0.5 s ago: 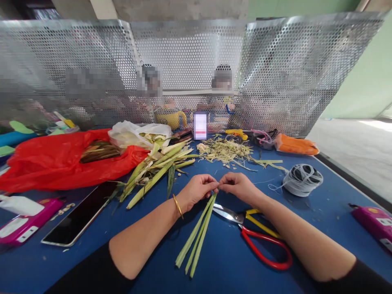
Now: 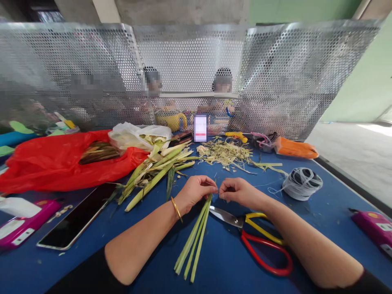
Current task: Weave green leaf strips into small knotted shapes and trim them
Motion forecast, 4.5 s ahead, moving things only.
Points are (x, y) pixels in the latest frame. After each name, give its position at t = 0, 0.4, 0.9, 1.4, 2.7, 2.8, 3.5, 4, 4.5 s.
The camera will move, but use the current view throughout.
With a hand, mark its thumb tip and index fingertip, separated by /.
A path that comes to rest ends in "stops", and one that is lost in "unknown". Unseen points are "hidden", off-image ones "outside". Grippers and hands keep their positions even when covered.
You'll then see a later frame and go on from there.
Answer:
bundle of green leaf strips: (197, 235) (197, 235) (189, 229) (196, 225) (197, 223) (196, 222) (189, 219) (189, 216) (188, 221)
short piece of thin grey string: (218, 192) (218, 189) (215, 186) (217, 187) (217, 187) (217, 186) (211, 186) (215, 181) (213, 187)
left hand: (219, 191)/(216, 190) (219, 194)/(217, 192) (209, 187)/(214, 187) (214, 184)/(217, 187) (214, 184)/(217, 187) (214, 184)/(217, 187) (205, 179)/(205, 183) (209, 178)/(207, 181) (210, 180)/(208, 183)
right hand: (222, 199)/(222, 199) (220, 189)/(213, 177) (220, 188)/(213, 183) (218, 188)/(213, 188) (218, 187)/(219, 190) (218, 186)/(220, 189) (222, 198)/(226, 201) (220, 187)/(226, 192) (214, 189)/(220, 194)

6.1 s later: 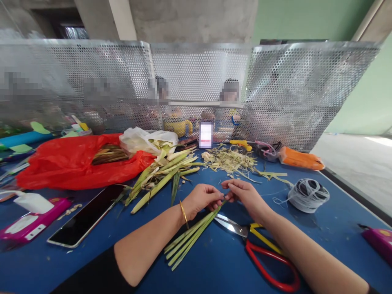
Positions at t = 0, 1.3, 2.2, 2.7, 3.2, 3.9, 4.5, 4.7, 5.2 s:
bundle of green leaf strips: (196, 233) (193, 231) (195, 230) (197, 236) (198, 234) (197, 234) (198, 232) (198, 233) (196, 224)
short piece of thin grey string: (225, 197) (222, 197) (220, 193) (220, 196) (220, 195) (220, 193) (221, 193) (221, 192) (218, 189)
left hand: (228, 194)/(223, 201) (223, 198)/(221, 196) (215, 194)/(221, 195) (219, 194)/(221, 193) (219, 194)/(219, 193) (217, 192)/(221, 193) (217, 192)/(219, 193) (218, 192)/(220, 193) (212, 191)/(211, 194)
right hand: (225, 184)/(222, 186) (223, 196)/(220, 188) (222, 199)/(218, 194) (220, 200)/(218, 197) (221, 199)/(219, 194) (220, 196)/(216, 195) (221, 193)/(219, 196) (222, 193)/(222, 196) (228, 185)/(227, 188)

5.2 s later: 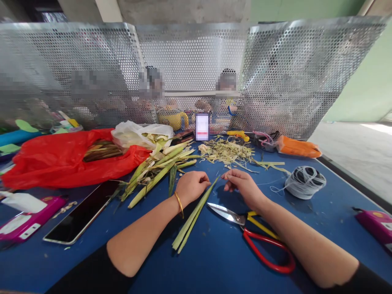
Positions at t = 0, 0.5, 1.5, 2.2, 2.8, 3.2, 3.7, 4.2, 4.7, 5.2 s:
bundle of green leaf strips: (194, 216) (195, 215) (198, 221) (196, 201) (186, 180) (187, 173) (190, 170) (194, 172) (188, 192) (192, 192)
scissors with red and yellow handles: (250, 228) (250, 228) (250, 228) (250, 228) (248, 227) (252, 206) (233, 213) (229, 201) (233, 214) (233, 211)
short piece of thin grey string: (216, 180) (218, 183) (217, 179) (215, 179) (206, 178) hidden hidden hidden (207, 180) (210, 172)
left hand: (210, 183)/(209, 186) (213, 177)/(210, 181) (219, 177)/(215, 180) (221, 176)/(214, 182) (210, 168)/(208, 173) (204, 166)/(201, 174) (200, 164)/(194, 176) (203, 169)/(199, 179) (210, 170)/(208, 174) (214, 168)/(204, 174)
right hand: (225, 176)/(224, 180) (221, 178)/(223, 184) (217, 181)/(219, 186) (217, 187)/(216, 194) (274, 244)/(248, 218) (254, 218)/(237, 202) (250, 185)/(214, 207) (235, 180)/(212, 195) (241, 217)/(240, 209) (206, 168)/(212, 180)

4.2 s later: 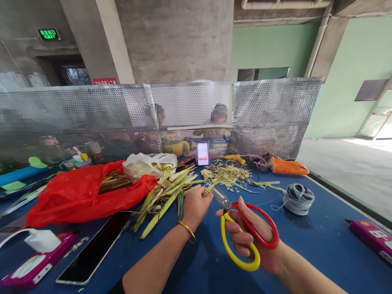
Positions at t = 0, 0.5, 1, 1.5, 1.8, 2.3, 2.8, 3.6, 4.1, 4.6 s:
bundle of green leaf strips: (202, 196) (199, 214) (203, 214) (206, 215) (216, 217) (229, 185) (223, 188) (214, 200) (219, 199) (222, 203)
scissors with red and yellow handles: (236, 217) (241, 234) (234, 223) stops
left hand: (210, 193)/(207, 201) (217, 192)/(214, 196) (219, 190)/(211, 197) (207, 188)/(212, 188) (214, 191)/(220, 195) (233, 204)/(237, 207) (226, 197)/(231, 206) (219, 194)/(222, 198) (227, 204)/(226, 200) (228, 207)/(230, 204)
right hand: (238, 199)/(221, 214) (248, 236)/(246, 229) (212, 192)/(218, 203) (226, 176)/(221, 177) (216, 208)/(209, 209) (225, 190)/(227, 191) (228, 186)/(230, 192) (224, 204)/(221, 196) (226, 192)/(229, 200) (226, 190)/(231, 199)

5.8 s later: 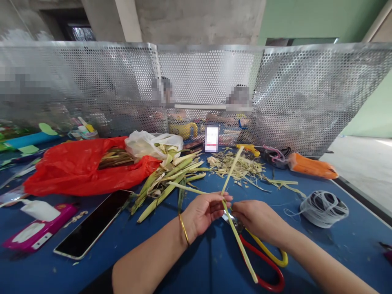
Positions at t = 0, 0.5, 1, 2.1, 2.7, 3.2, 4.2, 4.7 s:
bundle of green leaf strips: (224, 201) (223, 200) (219, 197) (225, 203) (220, 200) (226, 199) (223, 195) (235, 200)
left hand: (225, 197)/(227, 193) (224, 194)/(229, 196) (227, 192)/(227, 193) (228, 198)/(232, 204) (226, 194)/(230, 195) (228, 193)/(235, 197) (228, 196)/(230, 193) (241, 205)/(240, 204)
right hand: (236, 211)/(238, 219) (224, 225)/(218, 223) (232, 206)/(236, 217) (234, 214)/(231, 219) (219, 238)/(211, 226) (239, 190)/(239, 196) (233, 212)/(222, 210) (239, 194)/(241, 202)

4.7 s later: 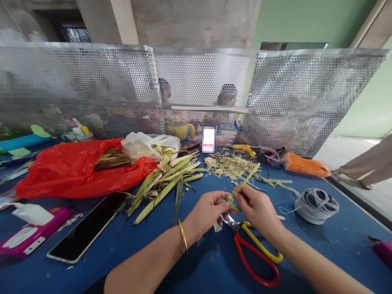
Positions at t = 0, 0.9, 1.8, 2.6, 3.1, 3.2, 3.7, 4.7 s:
bundle of green leaf strips: (231, 198) (219, 191) (230, 205) (215, 187) (221, 194) (222, 196) (224, 198) (225, 201)
left hand: (237, 204)/(236, 203) (222, 192)/(217, 189) (235, 204)/(232, 204) (217, 183)/(214, 184) (223, 193)/(217, 190) (223, 195)/(218, 191) (224, 197)/(218, 193) (227, 201)/(222, 198)
right hand: (235, 193)/(237, 201) (236, 200)/(232, 202) (236, 198)/(227, 200) (241, 194)/(233, 182) (255, 182)/(247, 183) (253, 180)/(245, 187) (232, 201)/(241, 213) (231, 198)/(226, 193)

